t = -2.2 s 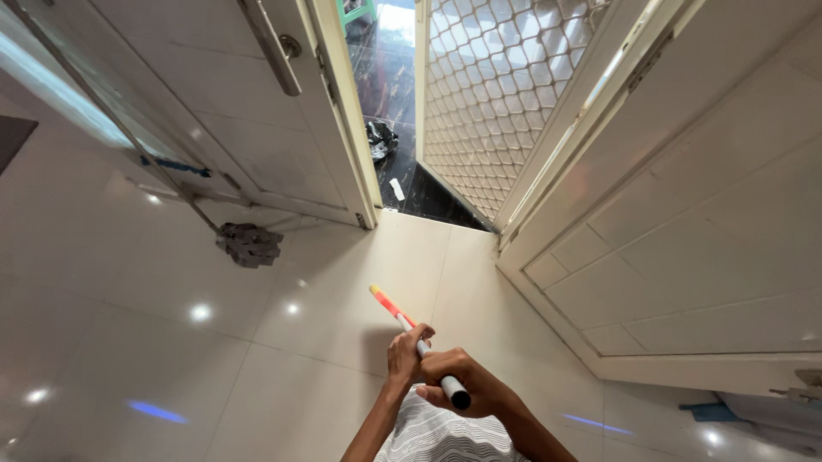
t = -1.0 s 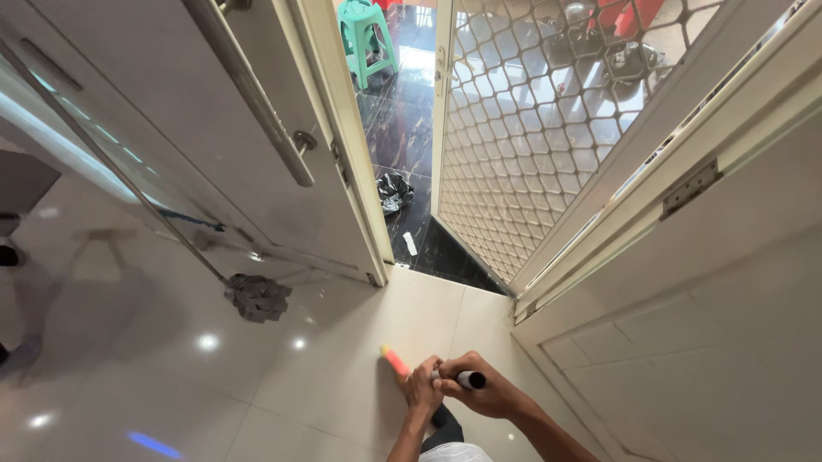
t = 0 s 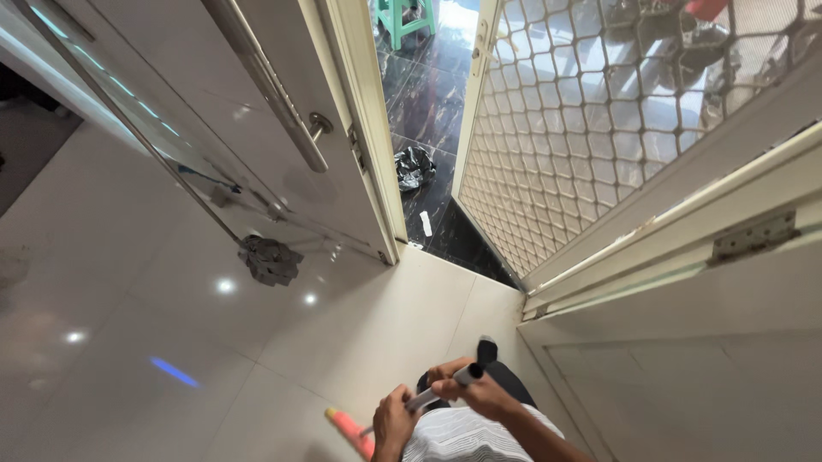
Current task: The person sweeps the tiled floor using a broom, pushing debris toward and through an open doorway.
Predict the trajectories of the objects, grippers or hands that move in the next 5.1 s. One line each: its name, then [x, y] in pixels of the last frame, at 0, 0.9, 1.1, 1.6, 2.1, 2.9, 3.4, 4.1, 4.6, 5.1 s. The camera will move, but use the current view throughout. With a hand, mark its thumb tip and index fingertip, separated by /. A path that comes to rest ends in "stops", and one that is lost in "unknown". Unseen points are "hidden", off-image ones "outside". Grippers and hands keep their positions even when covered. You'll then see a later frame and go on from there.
broom with red head and grey handle: [379, 426] [469, 256] [470, 256] [417, 335] [445, 300] [435, 308] [357, 422] [353, 394] [333, 419] outside
left hand: [417, 404]/[410, 400] [482, 271]/[472, 267] [492, 266]/[483, 263] [432, 321]/[430, 321] [469, 295]/[468, 290] [446, 309]/[431, 298] [387, 395]/[376, 380] [392, 373]/[386, 366] [371, 397]/[370, 391] [328, 433]/[321, 421]
right hand: [433, 385]/[456, 395] [478, 308]/[495, 304] [500, 281]/[523, 281] [460, 289]/[479, 295] [491, 282]/[505, 285] [450, 367]/[454, 371] [389, 412]/[406, 408] [355, 433]/[374, 428] outside [323, 443]/[340, 444]

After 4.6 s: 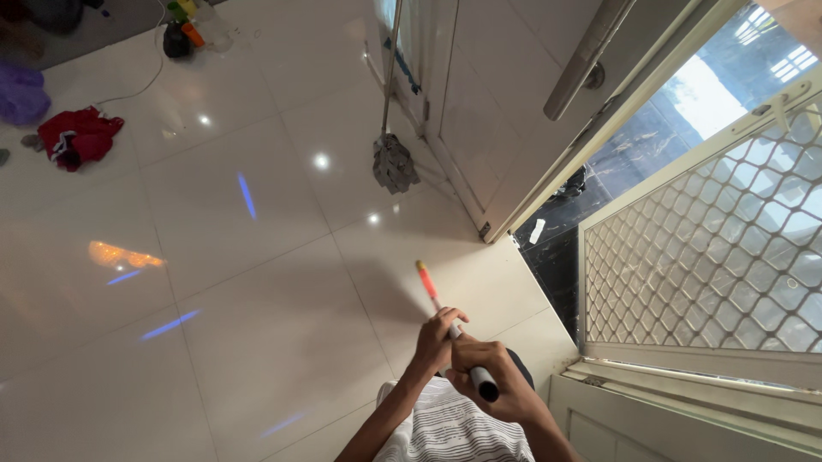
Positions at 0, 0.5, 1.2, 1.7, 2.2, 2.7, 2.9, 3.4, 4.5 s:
broom with red head and grey handle: [442, 317] [367, 318] [450, 262] [413, 265] [322, 253] [393, 230] [427, 226] [417, 214] [350, 190]
left hand: [463, 326]/[464, 321] [402, 324]/[404, 312] [476, 287]/[476, 283] [438, 283]/[441, 282] [362, 273]/[362, 264] [423, 248]/[425, 245] [451, 245]/[448, 240] [440, 232]/[436, 228] [385, 232]/[391, 232]
right hand: [454, 374]/[474, 379] [437, 327]/[446, 339] [445, 289]/[462, 294] [430, 274]/[447, 274] [378, 243]/[394, 258] [413, 218]/[428, 235] [412, 219]/[427, 228] [415, 215]/[428, 221] [342, 186]/[359, 205]

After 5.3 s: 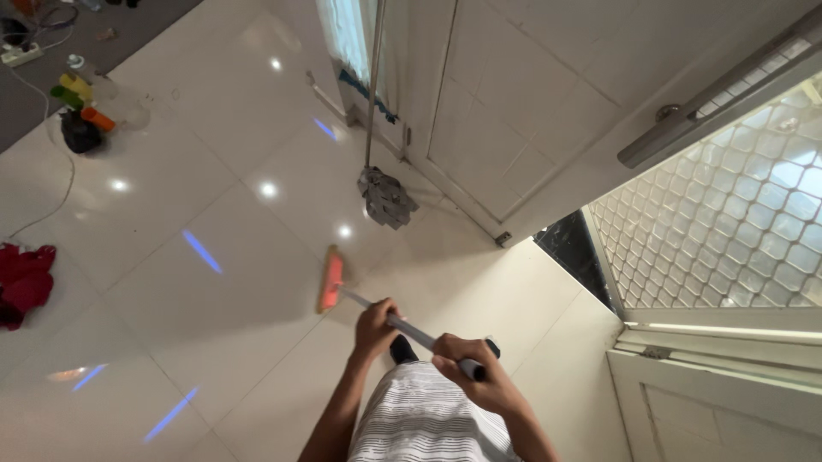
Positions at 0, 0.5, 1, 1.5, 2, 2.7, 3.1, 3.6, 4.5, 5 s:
broom with red head and grey handle: [369, 305] [386, 314] [524, 318] [542, 302] [524, 251] [610, 298] [614, 301] [553, 339] [562, 415] outside
left hand: [404, 318]/[396, 314] [417, 332]/[423, 318] [529, 342]/[515, 341] [544, 333]/[532, 326] [513, 281]/[516, 269] [618, 337]/[622, 323] [618, 337]/[617, 324] [574, 353]/[562, 342] [578, 409]/[573, 395] [611, 449]/[605, 451]
right hand: [432, 361]/[446, 373] [455, 355]/[463, 368] [527, 393]/[555, 413] [635, 385]/[649, 402] [582, 317]/[583, 328] [708, 353]/[704, 378] [734, 363]/[738, 385] [672, 354]/[688, 368] [662, 456]/outside outside

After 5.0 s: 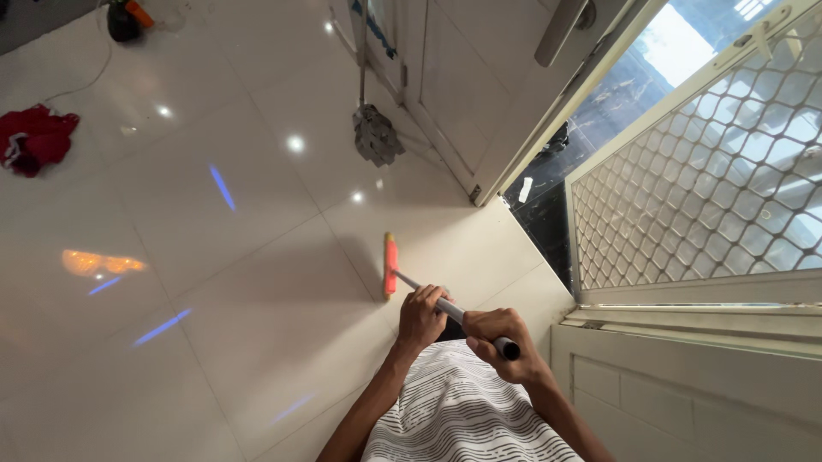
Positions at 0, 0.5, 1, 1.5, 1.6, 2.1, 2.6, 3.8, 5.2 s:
broom with red head and grey handle: [417, 287] [393, 314] [487, 275] [532, 244] [520, 248] [420, 268] [527, 216] [501, 244] [508, 242]
left hand: [451, 301]/[445, 301] [421, 313]/[419, 312] [509, 285]/[514, 282] [542, 270]/[549, 267] [534, 272]/[543, 266] [437, 283]/[444, 272] [548, 238]/[553, 230] [533, 253]/[518, 238] [523, 248]/[522, 226]
right hand: [470, 341]/[495, 350] [461, 328]/[466, 328] [539, 303]/[560, 307] [563, 316]/[593, 316] [582, 306]/[604, 310] [516, 269]/[518, 280] [612, 212]/[626, 227] [616, 241]/[632, 244] [540, 262]/[563, 253]

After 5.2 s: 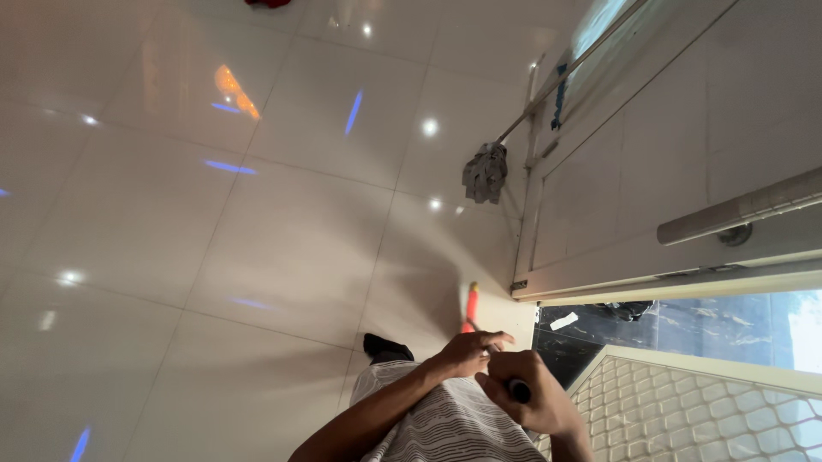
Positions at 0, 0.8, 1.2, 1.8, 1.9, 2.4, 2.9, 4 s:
broom with red head and grey handle: [484, 343] [353, 285] [291, 288] [328, 296] [332, 304] [276, 313] [231, 296] [97, 306]
left hand: [497, 360]/[513, 343] [402, 302]/[397, 293] [337, 300]/[325, 283] [382, 310]/[376, 304] [379, 317]/[376, 308] [334, 313]/[331, 305] [288, 301]/[277, 285] [107, 298]/[99, 280]
right hand: [484, 383]/[508, 395] [413, 317]/[418, 321] [326, 310]/[340, 317] [358, 317]/[377, 325] [351, 328]/[373, 334] [326, 325]/[345, 329] [272, 307]/[286, 314] [160, 313]/[140, 296]

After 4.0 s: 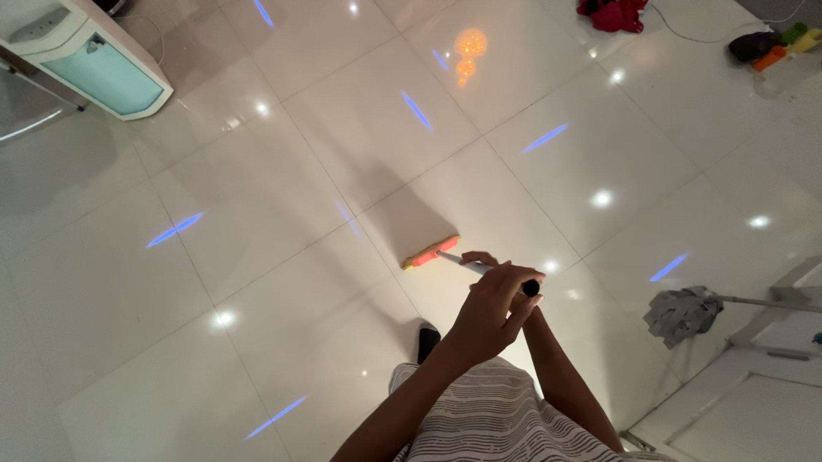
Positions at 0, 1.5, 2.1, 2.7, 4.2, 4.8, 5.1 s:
broom with red head and grey handle: [467, 263] [480, 261] [366, 189] [356, 176] [320, 169] [382, 259] [373, 300]
left hand: [539, 299]/[539, 279] [494, 235]/[491, 234] [333, 109]/[339, 157] [329, 100]/[338, 154] [328, 155]/[331, 191] [343, 185]/[331, 227] [306, 211]/[302, 244]
right hand: [470, 285]/[465, 260] [460, 281]/[464, 279] [358, 202]/[363, 211] [355, 191]/[355, 190] [321, 188]/[323, 191] [394, 275]/[397, 270] [394, 316]/[392, 317]

